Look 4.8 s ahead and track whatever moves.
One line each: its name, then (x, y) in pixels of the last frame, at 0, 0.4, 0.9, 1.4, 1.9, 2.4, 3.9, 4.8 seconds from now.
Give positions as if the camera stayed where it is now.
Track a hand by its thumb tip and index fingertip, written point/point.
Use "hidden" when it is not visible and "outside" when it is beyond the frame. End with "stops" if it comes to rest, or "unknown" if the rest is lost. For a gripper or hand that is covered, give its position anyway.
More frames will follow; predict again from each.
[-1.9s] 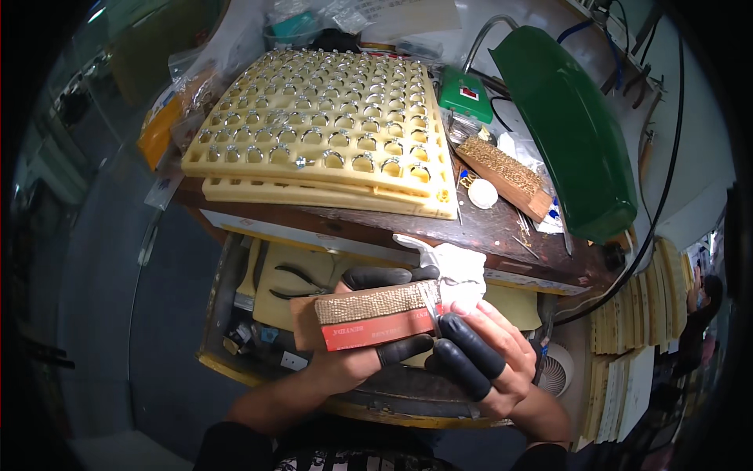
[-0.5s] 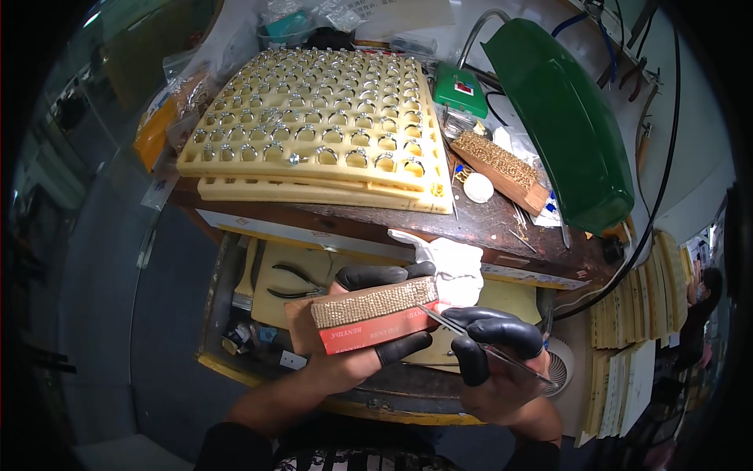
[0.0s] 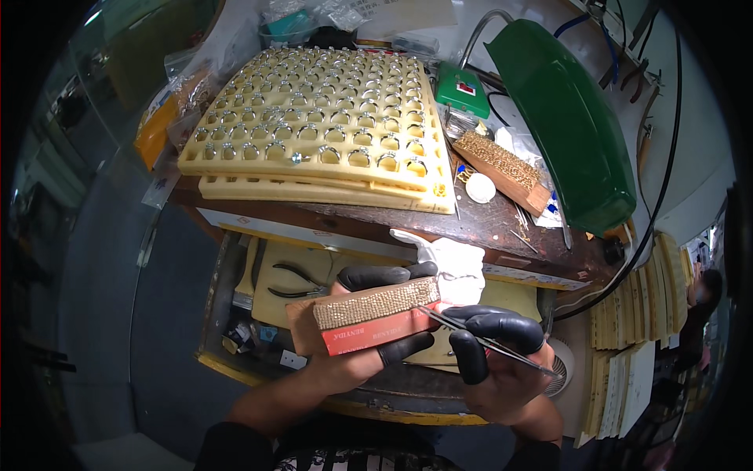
metal tweezers: (487, 343) (488, 341) (497, 325) (496, 322) (496, 322) (495, 322) (497, 320) (516, 349)
right hand: (442, 342)/(463, 325) (444, 340)/(463, 322) (456, 326)/(473, 309) (453, 323)/(472, 306) (455, 321)/(472, 306) (454, 322)/(471, 308) (460, 317)/(476, 310) (515, 352)/(500, 342)

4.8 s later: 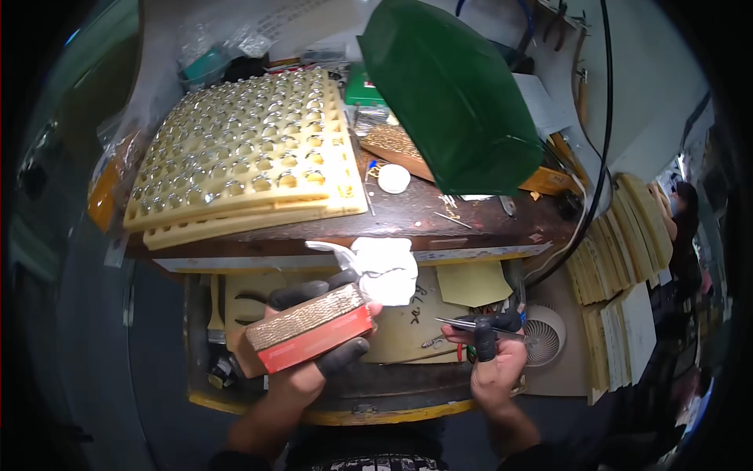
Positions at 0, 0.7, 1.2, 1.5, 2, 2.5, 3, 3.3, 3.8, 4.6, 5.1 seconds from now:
red box with rhinestone-covered block: (308, 330) (307, 359) (288, 363) (282, 382) (284, 385) (270, 388) (266, 388) (264, 389) (274, 393) stops
metal tweezers: (480, 329) (506, 356) (533, 335) (500, 319) (490, 284) (489, 340) (492, 346) (514, 319) (522, 301) (511, 357) (489, 342)
bunch of red, green and black pliers: (468, 344) (468, 344) (468, 344) (468, 344) (468, 344) (468, 344) (480, 333) (487, 316) (486, 308) (491, 325) (476, 321)
yellow paper sheet: (473, 284) (473, 284) (473, 284) (473, 284) (475, 264) (463, 275) stops
left hand: (354, 353)/(317, 286) (341, 375)/(337, 345) (314, 378)/(286, 329) (299, 393)/(281, 352) (299, 402)/(280, 357) (289, 407)/(262, 357) (282, 408)/(260, 359) (281, 408)/(259, 360) (288, 418)/(271, 367) (285, 419)/(265, 368) (288, 420)/(264, 368)
right hand: (479, 331)/(462, 324) (500, 357)/(499, 345) (523, 348)/(510, 349) (505, 336)/(507, 325) (499, 311)/(502, 304) (488, 364)/(498, 349) (486, 368)/(497, 343) (499, 334)/(512, 314) (511, 311)/(522, 311) (499, 362)/(512, 347) (487, 343)/(482, 339)

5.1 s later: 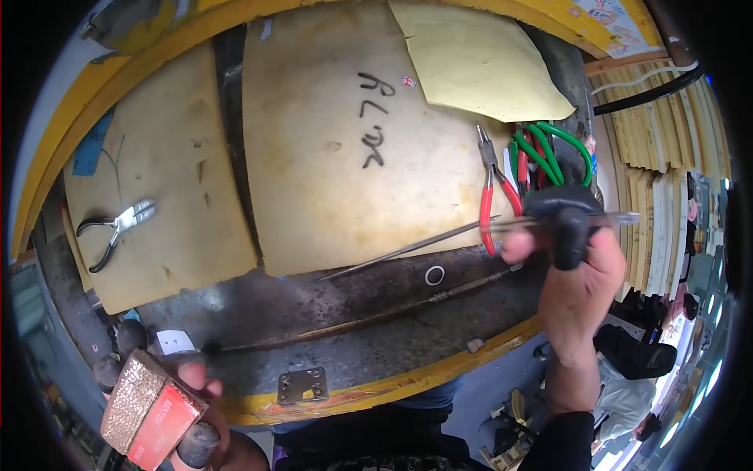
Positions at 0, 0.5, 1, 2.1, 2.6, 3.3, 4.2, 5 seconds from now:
metal tweezers: (562, 220) (536, 214) (532, 215) (532, 215) (531, 214) (539, 207) (534, 203) (514, 278)
left hand: (186, 442)/(123, 354) (187, 443)/(125, 354) (186, 439)/(127, 352) (182, 432)/(125, 354) (204, 461)/(129, 360) (196, 446)/(129, 356) (208, 459)/(132, 360) (199, 454)/(131, 352)
right hand: (560, 221)/(543, 208) (524, 218)/(520, 206) (518, 220)/(512, 211) (520, 219)/(513, 205) (523, 217)/(517, 200) (548, 203)/(528, 192) (531, 209)/(520, 196) (509, 284)/(501, 264)

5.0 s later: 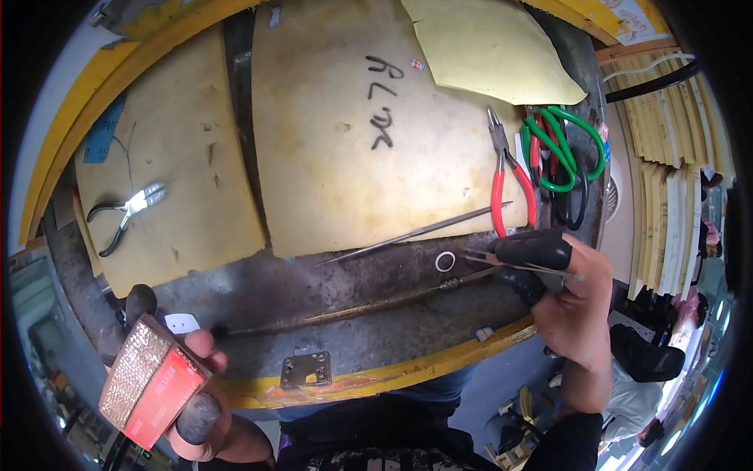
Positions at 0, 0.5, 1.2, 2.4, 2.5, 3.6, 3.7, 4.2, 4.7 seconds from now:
red box with rhinestone-covered block: (153, 383) (140, 378) (142, 375) (131, 366) (126, 365) (116, 368) stops
metal tweezers: (524, 265) (527, 229) (524, 270) (590, 243) (581, 246) (509, 264) (511, 260) (541, 274) (635, 233)
metal pin vise: (473, 278) (473, 278) (473, 278) (473, 278) (473, 278) (473, 278) (481, 278) (523, 280) (624, 240)
left hand: (196, 435)/(134, 332) (176, 410)/(116, 323) (177, 405)/(118, 316) (158, 386)/(106, 307) (150, 381)/(102, 305) (139, 377)/(102, 314) (139, 380)/(101, 314) (137, 385)/(101, 315) (132, 384)/(100, 311)
right hand: (519, 272)/(510, 251) (511, 238)/(506, 219) (556, 285)/(521, 261) (600, 238)/(586, 226) (587, 248)/(576, 241) (549, 283)/(538, 268) (546, 281)/(539, 266) (579, 289)/(567, 274) (595, 247)/(606, 214)

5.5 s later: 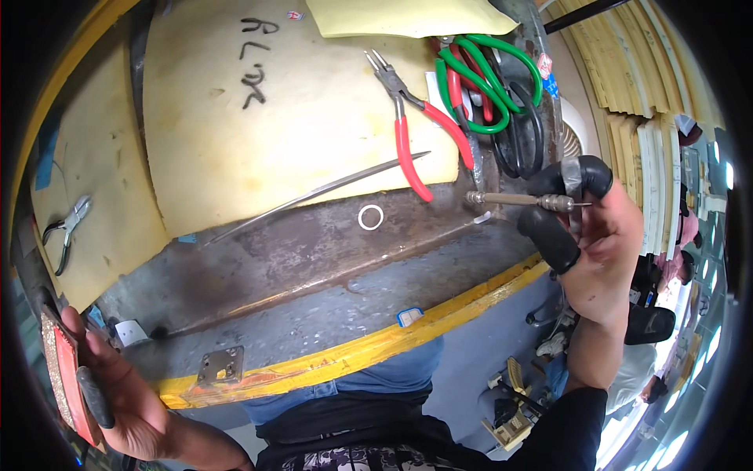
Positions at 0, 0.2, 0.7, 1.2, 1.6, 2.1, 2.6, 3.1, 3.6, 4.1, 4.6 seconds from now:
red box with rhinestone-covered block: (68, 377) (70, 372) (68, 369) (71, 370) (70, 374) (72, 373) (76, 376) (64, 388) (69, 382) (59, 386) (59, 390)
metal tweezers: (573, 188) (549, 198) (618, 213) (622, 200) (624, 194) (625, 193) (600, 171) (268, 174) (365, 226) (182, 239) (145, 217)
metal pin vise: (521, 200) (510, 201) (586, 222) (578, 205) (616, 209) (613, 205) hidden hidden hidden hidden hidden
yellow foam pad with black writing: (273, 94) (273, 94) (273, 94) (273, 94) (273, 94) (273, 94) (273, 94) (252, 71) (299, 113) (179, 110) (179, 110)
yellow foam pad with blue label: (94, 183) (94, 183) (94, 183) (94, 183) (94, 183) (94, 183) (94, 183) (94, 183) (94, 183) (94, 183) (83, 193)
left hand: (81, 395)/(55, 327) (87, 394)/(57, 326) (79, 387)/(56, 321) (80, 388)/(55, 322) (84, 384)/(55, 323) (85, 383)/(57, 323) (86, 377)/(62, 325) (68, 378)/(43, 340) (71, 376)/(53, 335) (65, 379)/(43, 336) (63, 387)/(40, 342)
right hand: (515, 223)/(529, 179) (521, 221)/(530, 189) (573, 224)/(584, 209) (586, 207)/(592, 208) (584, 196)/(591, 198) (577, 194)/(592, 198) (549, 180)/(580, 163) (330, 195)/(288, 163) (426, 245)/(405, 222) (229, 249)/(199, 233) (173, 210)/(144, 203)

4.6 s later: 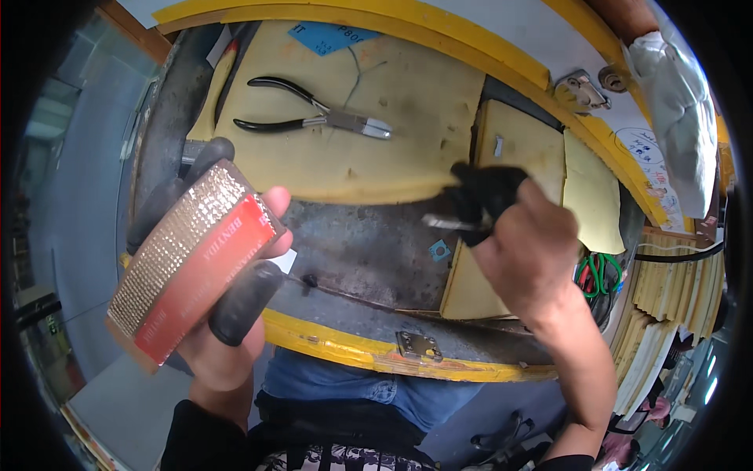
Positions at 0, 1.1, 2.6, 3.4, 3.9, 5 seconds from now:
red box with rhinestone-covered block: (193, 261) (199, 254) (160, 252) (143, 244) (140, 242) (154, 244)
metal tweezers: (452, 223) (479, 236) (420, 321) (447, 206) (470, 208) (610, 311)
yellow foam pad with black writing: (518, 194) (518, 194) (518, 194) (536, 247) (546, 243) (534, 236)
yellow foam pad with blue label: (353, 118) (353, 121) (355, 183) stops
left hand: (236, 273)/(204, 177) (236, 255)/(209, 165) (200, 235)/(166, 176) (167, 240)/(157, 180) (162, 237)/(155, 180) (184, 241)/(167, 181)
right hand: (472, 238)/(495, 234) (485, 228)/(477, 202) (457, 325)/(464, 321) (472, 229)/(474, 219) (491, 236)/(495, 231) (599, 298)/(594, 291)

